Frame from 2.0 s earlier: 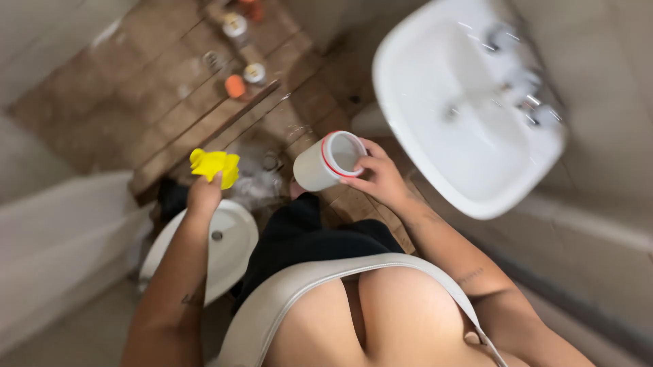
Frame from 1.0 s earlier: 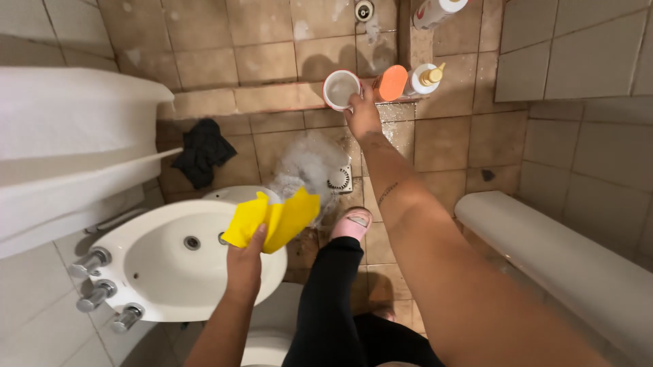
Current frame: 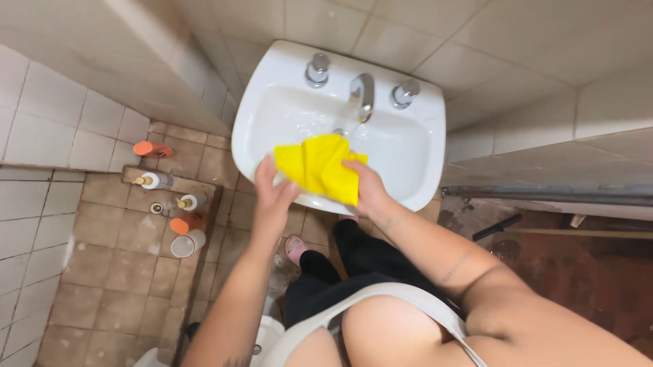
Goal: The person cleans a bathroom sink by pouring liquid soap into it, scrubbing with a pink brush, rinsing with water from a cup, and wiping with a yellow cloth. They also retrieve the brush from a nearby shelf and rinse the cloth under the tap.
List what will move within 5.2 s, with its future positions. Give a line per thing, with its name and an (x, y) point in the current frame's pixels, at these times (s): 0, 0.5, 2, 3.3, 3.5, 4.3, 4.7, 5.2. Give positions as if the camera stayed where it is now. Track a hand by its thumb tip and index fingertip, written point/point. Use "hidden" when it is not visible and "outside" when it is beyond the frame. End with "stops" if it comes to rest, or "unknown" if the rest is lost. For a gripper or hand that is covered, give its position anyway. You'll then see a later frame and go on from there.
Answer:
yellow cloth: (322, 167) (356, 135) (346, 132) (361, 153) (353, 142) (351, 143) (355, 128) (362, 134)
left hand: (295, 181)/(271, 157) (344, 119)/(342, 121) (331, 129)/(335, 126) (358, 128)/(359, 125) (368, 128)/(368, 127) (342, 137)/(332, 126) (315, 129)/(316, 127) (335, 128)/(330, 131)
right hand: (334, 159)/(335, 157) (361, 121)/(361, 114) (344, 122)/(336, 105) (369, 161)/(370, 152) (352, 148)/(348, 149) (363, 123)/(358, 114) (390, 122)/(383, 110) (396, 142)/(390, 128)

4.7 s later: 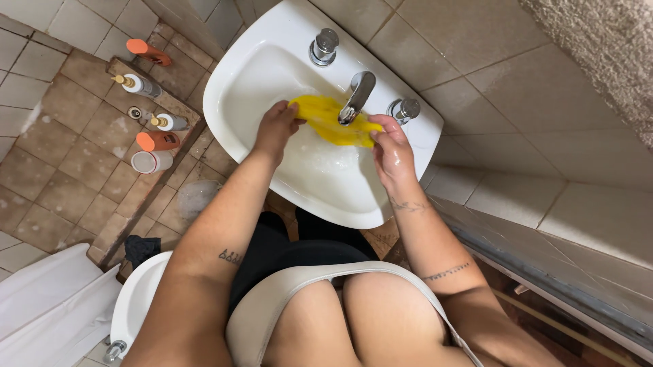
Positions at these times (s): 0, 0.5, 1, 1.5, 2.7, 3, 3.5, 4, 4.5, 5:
yellow cloth: (336, 122) (341, 132) (330, 110) (324, 112) (336, 123) (336, 129) (329, 132) (309, 126) (318, 123) (317, 124)
left hand: (296, 106)/(300, 104) (319, 114)/(315, 114) (332, 113)/(314, 107) (335, 134)/(332, 118) (336, 105)/(333, 108) (331, 106)/(335, 106) (313, 125)/(314, 120) (269, 101)/(274, 98) (291, 106)/(294, 101) (274, 101)/(273, 98)
right hand: (371, 132)/(369, 116) (368, 154)/(368, 138) (344, 112)/(339, 102) (325, 99)/(321, 102) (350, 130)/(350, 110) (350, 138)/(352, 120) (337, 117)/(328, 112) (351, 150)/(351, 137) (305, 135)/(320, 114) (346, 126)/(339, 113)

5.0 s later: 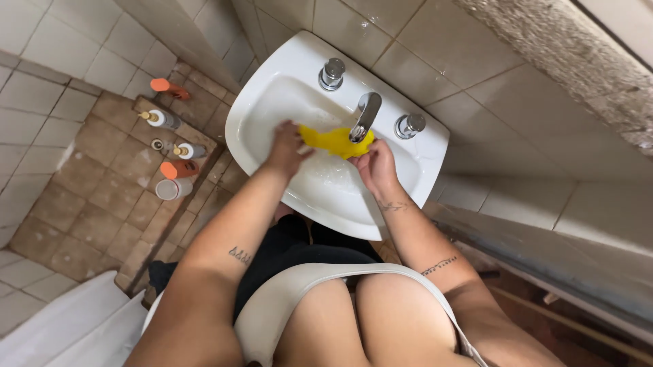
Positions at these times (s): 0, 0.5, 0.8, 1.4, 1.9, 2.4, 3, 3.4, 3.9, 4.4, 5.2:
yellow cloth: (336, 142) (345, 146) (341, 146) (334, 145) (356, 139) (345, 153) (330, 138) (312, 130) (306, 127) (311, 129) (313, 133)
left hand: (295, 123)/(293, 121) (337, 122)/(341, 125) (339, 120)/(336, 116) (333, 119)/(337, 121) (364, 136)/(363, 137) (345, 128)/(347, 136) (337, 130)/(332, 124) (315, 118)/(316, 120) (315, 118)/(306, 130) (318, 123)/(310, 138) (340, 127)/(320, 146)
right hand: (364, 142)/(356, 131) (355, 141)/(363, 136) (348, 138)/(353, 129) (334, 132)/(336, 120) (361, 156)/(363, 143) (409, 136)/(404, 126) (402, 120)/(417, 121) (402, 109)/(423, 116) (399, 113)/(425, 121) (398, 114)/(425, 121) (397, 129)/(416, 121)

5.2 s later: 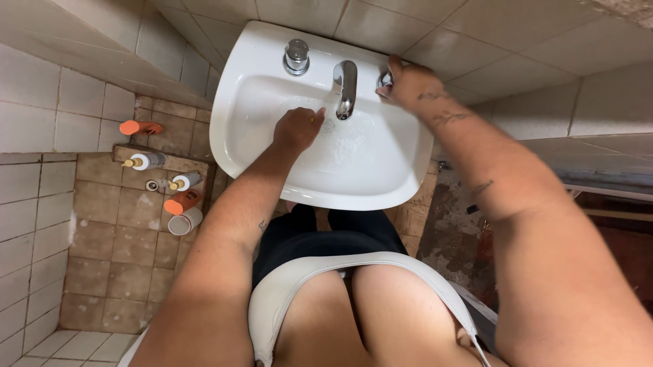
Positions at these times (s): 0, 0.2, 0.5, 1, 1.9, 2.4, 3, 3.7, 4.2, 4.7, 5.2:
yellow cloth: (297, 124) (298, 124) (299, 125) (294, 132) (360, 144) (353, 136) (359, 151) (459, 188) (473, 204) (526, 210) (545, 219)
left hand: (321, 108)/(308, 134) (321, 119)/(312, 137) (309, 137)/(302, 116) (306, 126)/(291, 142) (347, 139)/(345, 132) (328, 146)/(335, 142) (351, 145)/(349, 144) (438, 204)/(441, 172) (461, 210)/(445, 193) (513, 242)/(499, 200) (549, 224)/(553, 201)
right hand: (379, 90)/(395, 74) (378, 82)/(399, 72) (396, 94)/(392, 83) (398, 95)/(410, 67) (359, 116)/(358, 135) (351, 135)/(351, 119) (397, 159)/(388, 151) (479, 196)/(478, 197) (505, 206)/(501, 194) (544, 207)/(531, 198) (517, 244)/(571, 204)

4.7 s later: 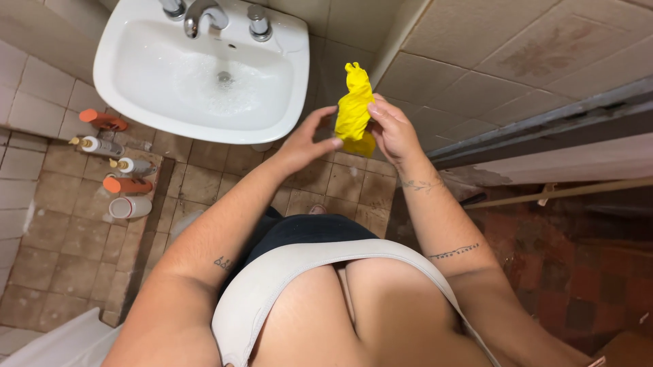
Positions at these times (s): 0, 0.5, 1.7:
yellow cloth: (355, 110) (374, 119) (365, 134)
left hand: (344, 142)/(337, 108) (376, 122)/(384, 104) (385, 122)/(380, 133)
right hand: (369, 104)/(357, 98) (358, 152)/(385, 93) (390, 124)/(374, 118)

